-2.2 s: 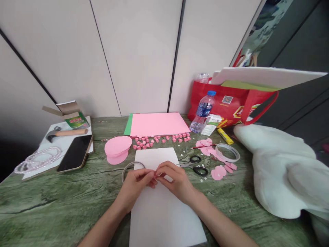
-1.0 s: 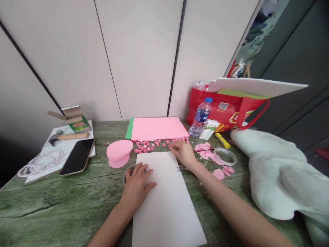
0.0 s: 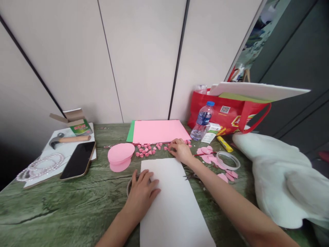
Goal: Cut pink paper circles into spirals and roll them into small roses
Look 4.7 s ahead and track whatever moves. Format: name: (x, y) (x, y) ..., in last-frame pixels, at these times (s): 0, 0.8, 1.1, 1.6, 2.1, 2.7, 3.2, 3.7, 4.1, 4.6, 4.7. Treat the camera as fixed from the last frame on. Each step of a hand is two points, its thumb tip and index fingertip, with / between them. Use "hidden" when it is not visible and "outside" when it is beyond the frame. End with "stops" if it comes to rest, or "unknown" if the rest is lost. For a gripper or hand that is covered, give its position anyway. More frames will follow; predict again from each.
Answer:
small pink paper rose: (169, 150) (155, 174) (154, 172) (154, 172) (154, 172) stops
left hand: (156, 188)/(159, 184) (156, 177)/(156, 172) (154, 176)/(153, 171) (152, 177)/(154, 174) (151, 177)/(153, 176) (151, 175)/(152, 176) stops
right hand: (171, 151)/(169, 150) (160, 177)/(158, 178) (158, 173)/(155, 174) (156, 178)/(155, 177) (155, 176)/(156, 178) (156, 175)/(156, 177) (157, 177)/(157, 179) stops

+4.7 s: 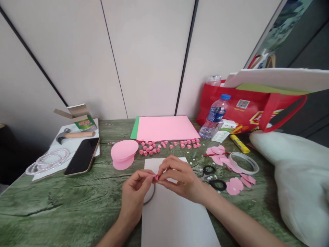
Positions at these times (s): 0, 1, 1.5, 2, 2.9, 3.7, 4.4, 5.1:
left hand: (153, 176)/(154, 180) (155, 178)/(156, 180) (155, 178)/(155, 181) (155, 178)/(155, 179) (157, 182)/(163, 179) (158, 180)/(160, 175) (157, 177)/(155, 173) (158, 180)/(156, 178)
right hand: (161, 182)/(161, 184) (162, 180)/(163, 185) (162, 182)/(166, 189) (161, 182)/(164, 187) (163, 180)/(163, 182) (162, 183)/(161, 183) (157, 183)/(154, 179) (156, 183)/(155, 178)

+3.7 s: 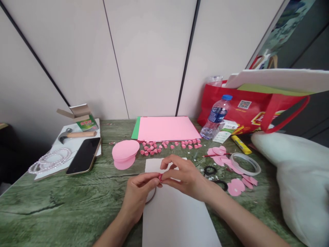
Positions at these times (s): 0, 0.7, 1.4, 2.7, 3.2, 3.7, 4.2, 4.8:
small pink paper rose: (160, 177) (159, 180) (158, 182) (176, 144) stops
left hand: (160, 180)/(161, 175) (159, 177)/(157, 173) (159, 180)/(157, 178) (155, 182)/(161, 177) stops
right hand: (164, 182)/(162, 182) (158, 183)/(155, 179) (157, 182)/(156, 178) (179, 147)/(176, 147) (178, 149)/(176, 146) (177, 147)/(177, 145) (177, 147)/(177, 147) (166, 149)/(166, 147)

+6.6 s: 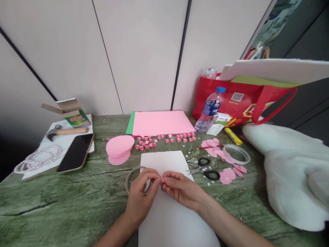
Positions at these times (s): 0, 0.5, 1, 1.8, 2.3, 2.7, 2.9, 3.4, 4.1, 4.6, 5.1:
small pink paper rose: (163, 180) (164, 182) (165, 183) (165, 184) (165, 186) (166, 188) (166, 188) (166, 182) (162, 176) stops
left hand: (159, 180)/(162, 183) (161, 178)/(163, 185) (161, 178)/(163, 184) (161, 178)/(163, 185) (162, 179)/(164, 185) (165, 183)/(167, 188) (165, 183)/(169, 189) (166, 187)/(168, 183) (160, 180)/(161, 174) (159, 180)/(163, 179) (160, 180)/(161, 174)
right hand: (165, 180)/(165, 179) (166, 182)/(166, 180) (167, 183)/(166, 180) (168, 187)/(166, 183) (169, 194)/(165, 183) (169, 194)/(167, 184) (169, 194)/(166, 184) (168, 184)/(167, 176) (164, 179)/(159, 171) (163, 178)/(158, 171) (165, 177)/(160, 171)

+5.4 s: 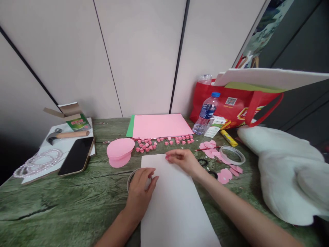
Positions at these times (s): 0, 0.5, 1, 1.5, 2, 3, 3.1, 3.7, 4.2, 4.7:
small pink paper rose: (168, 157) (158, 141) (153, 139) (154, 140) (157, 141) hidden hidden hidden hidden hidden
thin white tape roll: (139, 183) (139, 183) (139, 183) (139, 183) (139, 183) (136, 181) (131, 182) (122, 182) stops
left hand: (155, 177)/(156, 172) (154, 179)/(158, 176) (153, 179)/(157, 175) (155, 180)/(158, 176) (154, 179)/(158, 175) (148, 173)/(147, 169) (141, 169)/(139, 165) (137, 172)/(140, 165) (139, 173)/(141, 168) (140, 174)/(149, 167)
right hand: (166, 158)/(164, 155) (161, 143)/(157, 143) (157, 143)/(153, 142) (155, 142)/(155, 142) (161, 144)/(158, 145) (188, 163)/(185, 164) (187, 157)/(184, 158) (163, 141)/(164, 142) (167, 141)/(163, 138) (158, 181)/(152, 166)

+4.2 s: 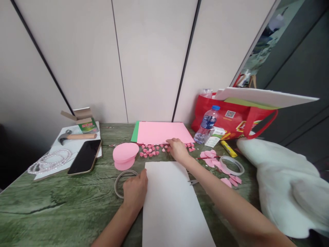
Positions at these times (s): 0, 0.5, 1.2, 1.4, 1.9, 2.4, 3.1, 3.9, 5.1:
thin white tape roll: (126, 184) (126, 184) (126, 184) (126, 184) (126, 184) (132, 180) (162, 170) (165, 172) (140, 163)
black-handled scissors: (197, 180) (197, 180) (197, 180) (197, 180) (201, 176) (206, 176) stops
left hand: (143, 176)/(145, 172) (145, 178)/(153, 171) (146, 182)/(156, 178) (148, 183)/(157, 184) (147, 184)/(157, 184) (138, 185)/(142, 175) (155, 178)/(163, 172) (162, 185)/(162, 172) (146, 167)/(142, 157)
right hand: (170, 148)/(166, 144) (161, 185)/(156, 170) (204, 190)/(193, 184) (209, 185)/(196, 177) (212, 182)/(196, 174) (174, 181)/(167, 180) (172, 173)/(168, 165) (172, 178)/(173, 180) (220, 177)/(199, 168)

